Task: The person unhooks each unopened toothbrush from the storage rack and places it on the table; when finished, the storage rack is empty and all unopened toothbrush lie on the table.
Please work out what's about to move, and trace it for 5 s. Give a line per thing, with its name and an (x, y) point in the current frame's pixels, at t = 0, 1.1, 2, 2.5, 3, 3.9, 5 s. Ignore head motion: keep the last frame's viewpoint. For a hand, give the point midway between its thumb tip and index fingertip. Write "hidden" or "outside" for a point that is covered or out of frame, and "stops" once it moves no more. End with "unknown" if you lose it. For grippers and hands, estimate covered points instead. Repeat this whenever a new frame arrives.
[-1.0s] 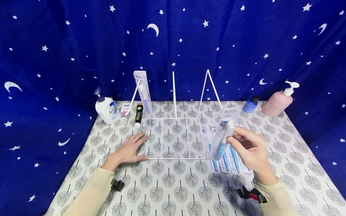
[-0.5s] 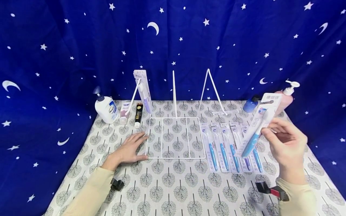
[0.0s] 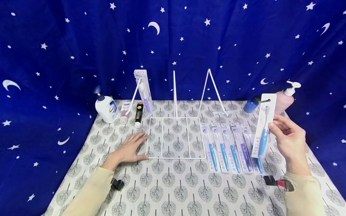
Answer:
packaged blue toothbrush: (264, 126) (263, 146) (263, 149) stops
right hand: (277, 121) (271, 134) (269, 138) (269, 139) (269, 140) (257, 133) (197, 118)

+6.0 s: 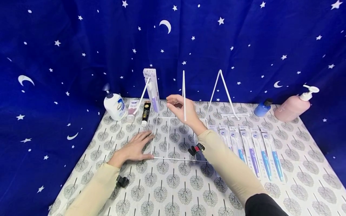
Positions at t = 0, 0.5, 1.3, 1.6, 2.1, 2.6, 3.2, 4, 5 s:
packaged purple toothbrush: (152, 91) (152, 91) (152, 92) (151, 95) (151, 98) (149, 104) (148, 113) (142, 127) (143, 138)
right hand: (173, 102) (165, 94) (160, 92) (160, 92) (160, 94) (158, 100) (156, 109) (151, 123) (154, 137)

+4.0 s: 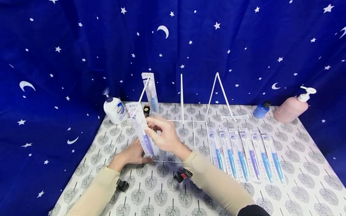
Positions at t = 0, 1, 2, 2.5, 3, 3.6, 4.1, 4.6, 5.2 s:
packaged purple toothbrush: (141, 130) (141, 141) (211, 145) (236, 144) (258, 143) (277, 142) (285, 148) (289, 157) (288, 159)
right hand: (150, 126) (153, 139) (221, 141) (248, 141) (271, 137) (292, 137) (298, 140) (297, 145) (293, 148)

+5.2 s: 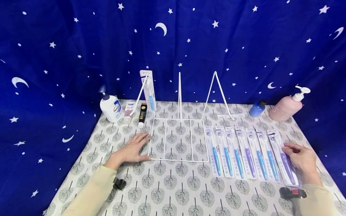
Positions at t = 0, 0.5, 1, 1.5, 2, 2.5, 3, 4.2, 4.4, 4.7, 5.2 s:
right hand: (288, 146) (288, 147) (287, 148) (287, 150) (286, 148) (276, 140) (255, 133) (192, 117) (184, 114) (175, 107) (167, 95)

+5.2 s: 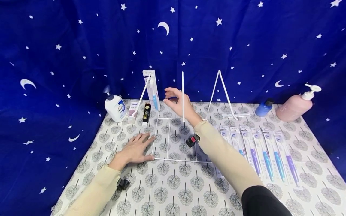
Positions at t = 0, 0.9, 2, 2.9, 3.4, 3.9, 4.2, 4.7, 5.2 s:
packaged blue toothbrush: (152, 91) (152, 91) (152, 96) (150, 106) (148, 112) (148, 117) (146, 122) (143, 130) (141, 133)
right hand: (170, 95) (163, 90) (161, 93) (159, 102) (157, 109) (157, 115) (156, 119) (153, 128) (153, 133)

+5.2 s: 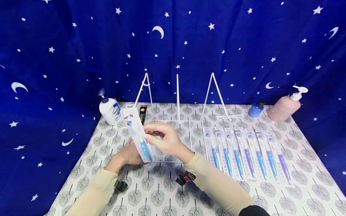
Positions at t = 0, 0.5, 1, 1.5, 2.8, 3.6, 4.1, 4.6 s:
packaged blue toothbrush: (137, 135) (150, 143) (195, 143) (242, 138) (299, 144) (299, 156) (297, 159) (295, 159)
right hand: (150, 134) (163, 143) (208, 143) (254, 136) (311, 135) (306, 146) (305, 148) (304, 149)

